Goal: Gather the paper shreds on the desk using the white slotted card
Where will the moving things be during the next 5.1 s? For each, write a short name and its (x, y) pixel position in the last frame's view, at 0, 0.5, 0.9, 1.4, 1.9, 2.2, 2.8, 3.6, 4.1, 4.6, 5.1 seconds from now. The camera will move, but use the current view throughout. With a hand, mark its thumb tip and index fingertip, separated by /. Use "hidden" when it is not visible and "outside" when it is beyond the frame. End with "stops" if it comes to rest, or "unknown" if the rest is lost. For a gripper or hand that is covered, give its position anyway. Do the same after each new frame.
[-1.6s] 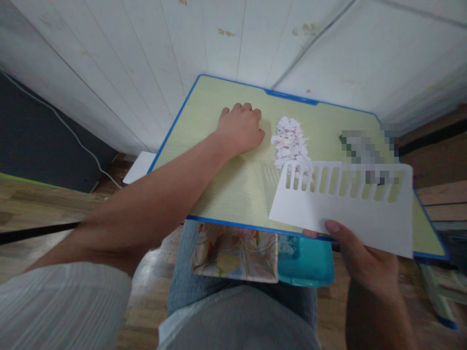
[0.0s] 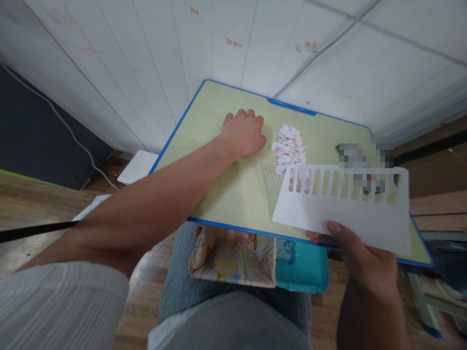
white slotted card: (341, 204) (335, 204) (349, 194) (342, 163) (347, 161) (336, 162) (335, 164) (345, 173) (353, 179) (360, 187) (370, 201)
right hand: (324, 216)/(323, 227) (318, 222)/(323, 228) (329, 215)/(328, 220) (321, 176)/(316, 192) (320, 173)/(314, 194) (316, 172)/(311, 185) (316, 176)/(313, 185) (323, 183)/(322, 190) (330, 189)/(332, 199) (336, 199)/(342, 204) (350, 213)/(365, 207)

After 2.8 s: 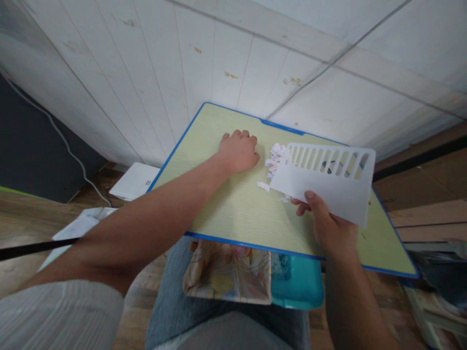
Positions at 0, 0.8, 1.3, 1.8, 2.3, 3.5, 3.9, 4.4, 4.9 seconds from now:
white slotted card: (323, 181) (331, 189) (339, 195) (346, 202) (356, 215) (358, 223) (359, 217) (356, 219) (353, 211)
pile of paper shreds: (277, 163) (279, 164) (280, 166) (281, 168) stops
right hand: (307, 191)/(305, 200) (313, 198)/(313, 204) (320, 204)/(322, 213) (326, 213)/(332, 218) (339, 226)/(352, 220) (352, 235)/(362, 233) (351, 230)/(359, 222) (349, 232)/(358, 210) (343, 222)/(350, 213)

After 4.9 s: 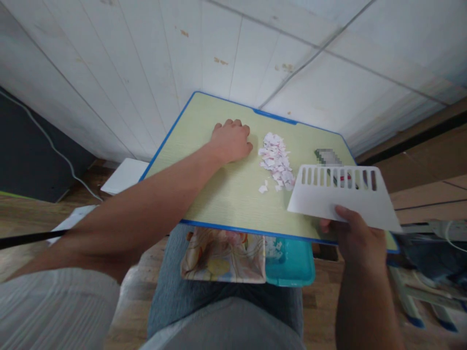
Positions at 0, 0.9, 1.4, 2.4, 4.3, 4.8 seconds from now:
white slotted card: (341, 194) (325, 181) (340, 190) (344, 189) (333, 202) (333, 198)
left hand: (248, 145)/(250, 133) (248, 144)/(249, 134) (248, 144)/(249, 134) (248, 145)/(250, 133) (241, 138)/(240, 136) (240, 135)/(240, 133)
right hand: (331, 205)/(338, 197) (309, 191)/(309, 206) (327, 201)/(328, 211) (328, 198)/(330, 204) (325, 208)/(331, 220) unknown

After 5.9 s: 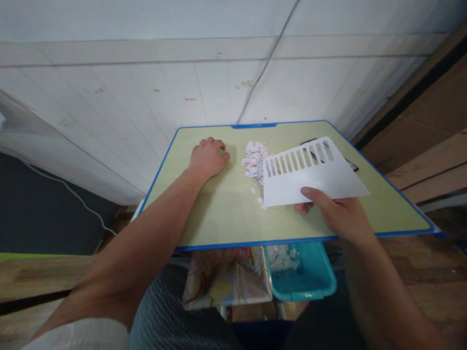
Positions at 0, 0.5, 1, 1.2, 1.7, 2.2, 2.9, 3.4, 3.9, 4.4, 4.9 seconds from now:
white slotted card: (308, 175) (317, 182) (325, 189) (326, 188) (325, 191) (327, 190) (305, 170) (322, 185) (318, 191) (325, 167) (324, 168)
left hand: (225, 153)/(224, 150) (215, 166)/(211, 158) stops

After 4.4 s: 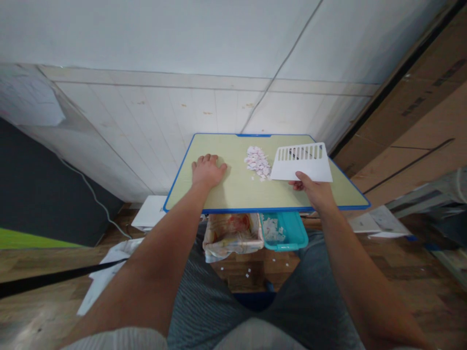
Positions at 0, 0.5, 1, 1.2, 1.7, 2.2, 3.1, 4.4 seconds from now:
white slotted card: (301, 163) (300, 164) (301, 164) (298, 164) (301, 167) (300, 170) (300, 169) (304, 173)
right hand: (291, 172)/(297, 174) (293, 172)/(297, 176) (293, 171)/(297, 174) (291, 173)/(296, 177) (295, 175)/(300, 176) (297, 178)/(303, 178) (296, 178)/(301, 179) (304, 178)/(309, 174)

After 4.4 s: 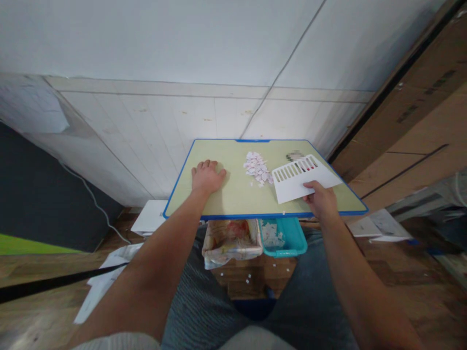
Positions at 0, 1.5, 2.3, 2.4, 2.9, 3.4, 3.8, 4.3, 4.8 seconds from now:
white slotted card: (302, 179) (284, 189) (288, 188) (292, 185) (291, 190) (285, 192) (283, 183) (267, 142) (269, 147)
left hand: (223, 170)/(217, 165) (228, 162)/(224, 157) (229, 163)/(226, 159) (229, 163)/(226, 158) (229, 163)/(226, 159) (227, 162)/(224, 159) (227, 160)/(223, 157) (221, 155)/(219, 152) (230, 156)/(228, 153)
right hand: (303, 184)/(308, 180) (276, 197)/(282, 210) (281, 197)/(287, 210) (284, 195)/(289, 206) (284, 201)/(289, 214) (280, 198)/(284, 218) (280, 187)/(282, 206) (261, 148)/(264, 161) (264, 155)/(270, 163)

